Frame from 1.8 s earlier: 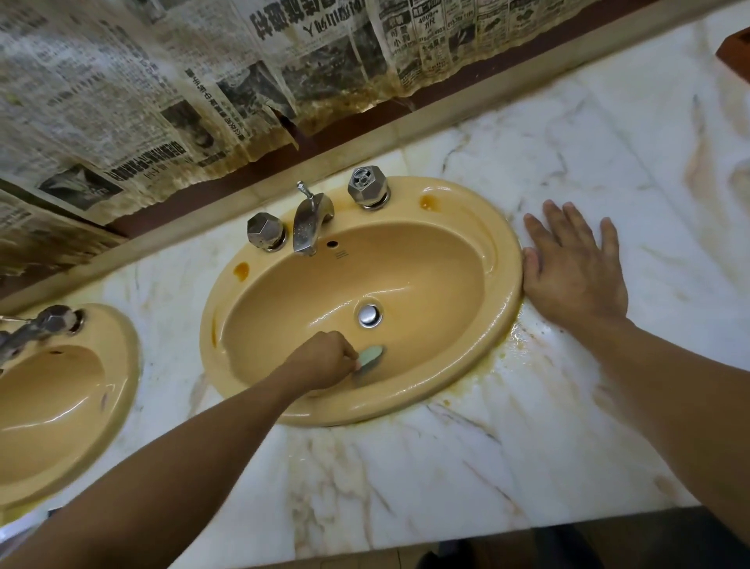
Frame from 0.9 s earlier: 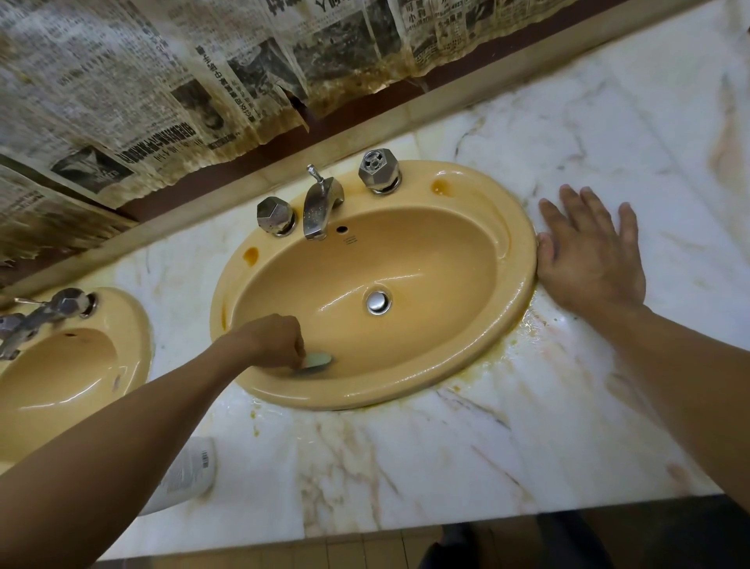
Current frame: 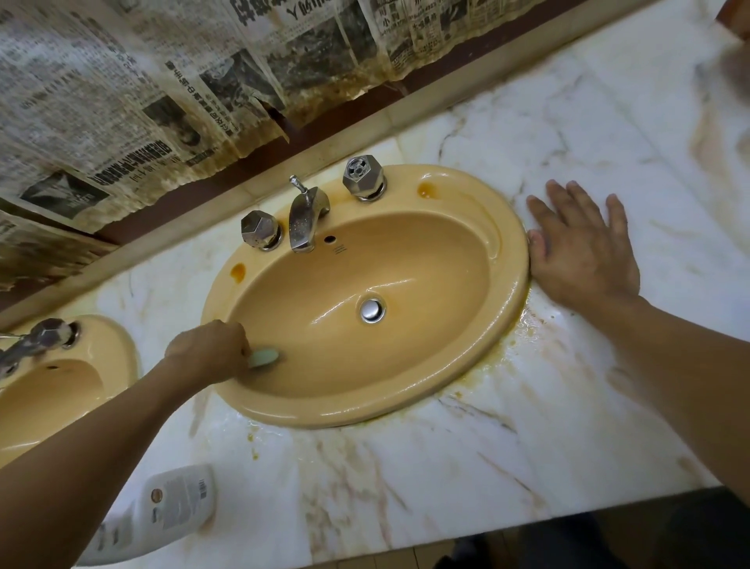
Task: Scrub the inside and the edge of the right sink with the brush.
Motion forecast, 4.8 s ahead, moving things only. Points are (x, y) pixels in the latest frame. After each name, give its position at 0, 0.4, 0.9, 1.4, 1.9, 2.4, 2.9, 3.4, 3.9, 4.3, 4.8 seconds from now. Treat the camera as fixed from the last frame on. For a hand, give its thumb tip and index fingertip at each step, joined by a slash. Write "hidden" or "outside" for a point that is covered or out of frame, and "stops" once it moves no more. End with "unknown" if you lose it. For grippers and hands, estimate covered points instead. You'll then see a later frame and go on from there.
mint green scrub brush: (255, 359) (292, 377) (268, 304) (273, 289) (290, 304) (321, 255) (336, 259) (361, 294) (371, 291) (364, 334) (340, 359)
left hand: (240, 356)/(238, 359) (281, 372)/(275, 368) (258, 305)/(255, 296) (240, 294)/(265, 267) (281, 302)/(290, 294) (301, 260)/(306, 251) (323, 264)/(326, 250) (352, 295)/(355, 285) (345, 294)/(350, 297) (350, 325)/(351, 319) (330, 361)/(339, 352)

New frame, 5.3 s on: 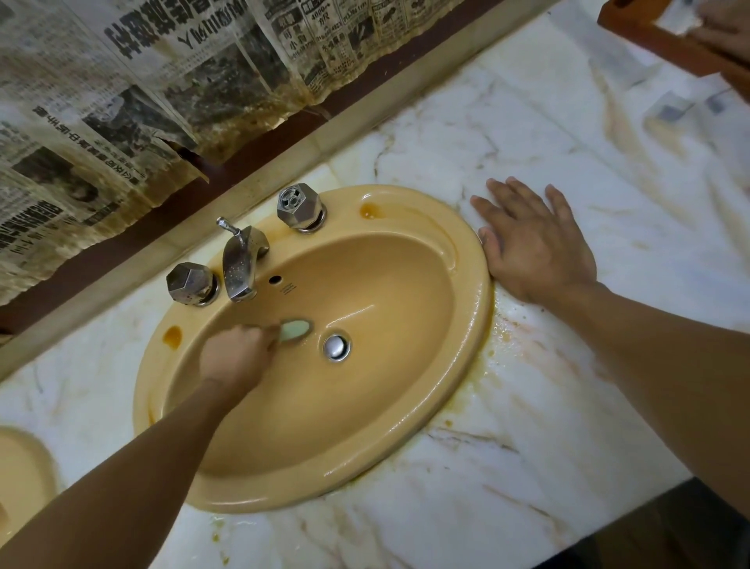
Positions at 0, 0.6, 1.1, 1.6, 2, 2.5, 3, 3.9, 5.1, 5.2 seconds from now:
mint green scrub brush: (286, 332) (281, 304) (264, 278) (273, 355) (237, 402) (263, 421) (294, 360) (262, 273) (218, 250) (221, 248)
left hand: (279, 335)/(279, 328) (267, 312)/(266, 293) (243, 294)/(238, 301) (263, 363)/(267, 343) (227, 402)/(224, 405) (251, 431)/(251, 417) (301, 395)/(252, 370) (157, 481)/(114, 464) (152, 492)/(132, 466) (153, 492)/(132, 466)
right hand: (488, 227)/(484, 195) (488, 226)/(484, 195) (488, 226)/(484, 194) (488, 226)/(484, 195) (489, 227)/(485, 195) (491, 227)/(483, 196) (381, 294)/(386, 303) (266, 268)/(287, 290) (228, 239)/(242, 245) (227, 238)/(233, 244)

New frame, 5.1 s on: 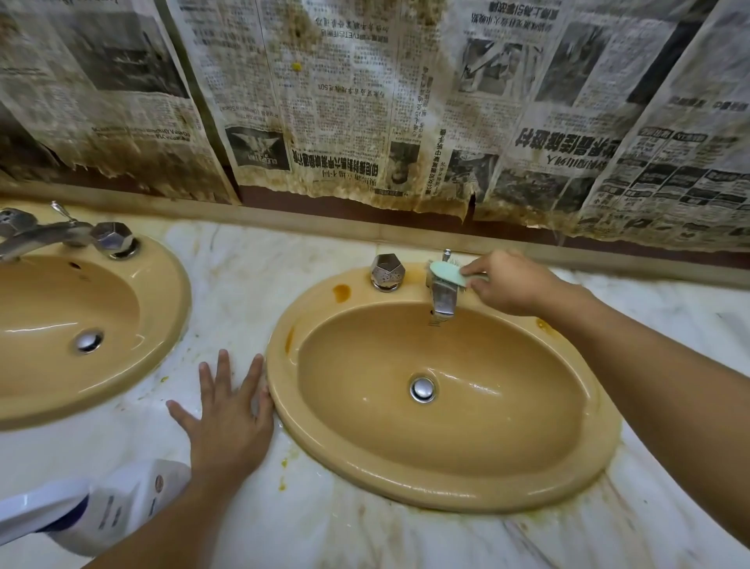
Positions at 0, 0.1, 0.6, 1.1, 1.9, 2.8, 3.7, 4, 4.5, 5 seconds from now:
mint green scrub brush: (457, 277) (457, 276) (458, 272) (454, 273) (466, 280) (469, 276) (470, 305) (473, 298) (452, 307) (452, 306)
right hand: (477, 279)/(471, 286) (474, 276)/(463, 278) (470, 270)/(458, 264) (466, 275)/(455, 264) (475, 289)/(464, 289) (471, 298)/(472, 287) (473, 322)/(469, 319) (478, 307)/(473, 305) (457, 315)/(445, 296) (457, 313)/(446, 296)

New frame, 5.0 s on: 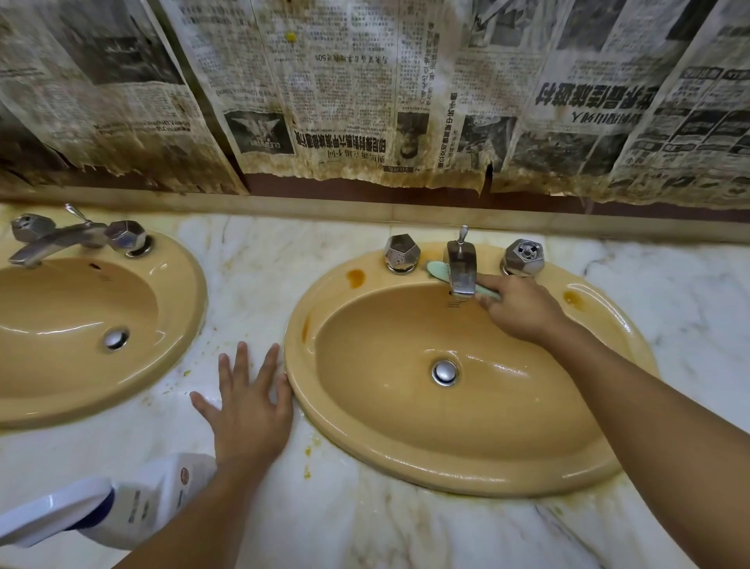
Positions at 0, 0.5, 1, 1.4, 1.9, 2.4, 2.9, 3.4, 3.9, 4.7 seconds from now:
mint green scrub brush: (471, 285) (476, 286) (474, 245) (477, 282) (483, 286) (480, 288) (429, 265) (428, 263) (429, 264) (461, 287)
right hand: (478, 293)/(465, 275) (487, 295)/(475, 275) (489, 245)/(479, 240) (504, 284)/(487, 271) (508, 293)/(490, 274) (504, 307)/(491, 284) (425, 301)/(432, 279) (421, 290)/(429, 276) (425, 291)/(432, 277) (486, 310)/(479, 287)

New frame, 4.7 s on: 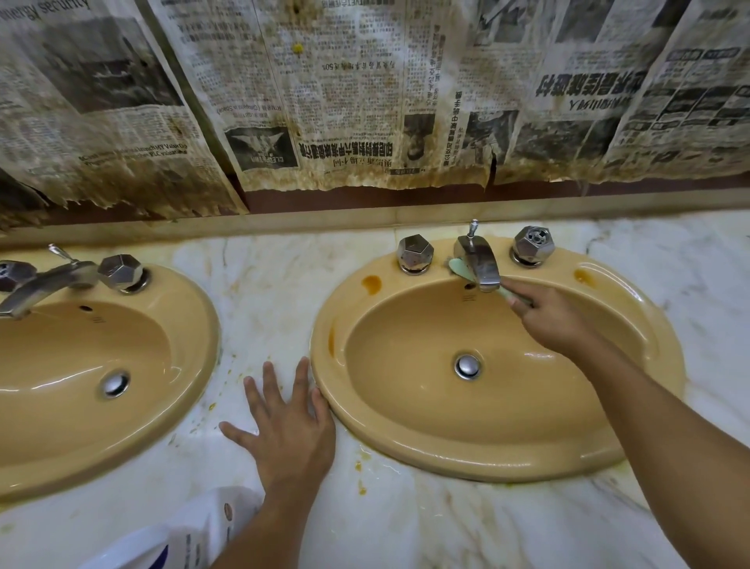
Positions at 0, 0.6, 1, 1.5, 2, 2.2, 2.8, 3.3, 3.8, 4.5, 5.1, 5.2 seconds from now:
mint green scrub brush: (480, 279) (512, 281) (510, 285) (462, 284) (453, 291) (444, 261) (432, 245) (433, 243) (441, 243) (441, 253) (438, 271) (438, 257)
right hand: (510, 298)/(497, 277) (532, 297)/(518, 275) (523, 306)/(513, 282) (468, 321)/(475, 290) (460, 317)/(463, 293) (446, 280)/(450, 264) (437, 267)/(439, 261) (439, 266)/(444, 258) (441, 269)/(445, 266) (442, 281)/(445, 269) (443, 293)/(448, 272) (441, 278)/(444, 262)

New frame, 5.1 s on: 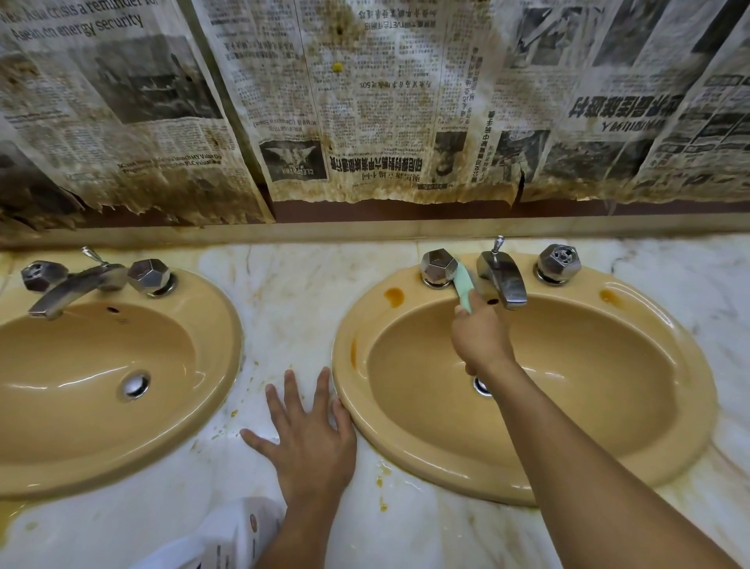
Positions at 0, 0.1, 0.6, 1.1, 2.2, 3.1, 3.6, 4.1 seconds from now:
mint green scrub brush: (463, 286) (463, 273) (468, 256) (451, 250) (436, 279) (466, 293) (464, 276) (465, 278)
right hand: (468, 309)/(472, 287) (466, 294)/(468, 277) (470, 271)/(477, 250) (460, 258)/(455, 239) (448, 295)/(443, 269) (475, 314)/(476, 295) (460, 296)/(456, 283) (457, 297)/(456, 282)

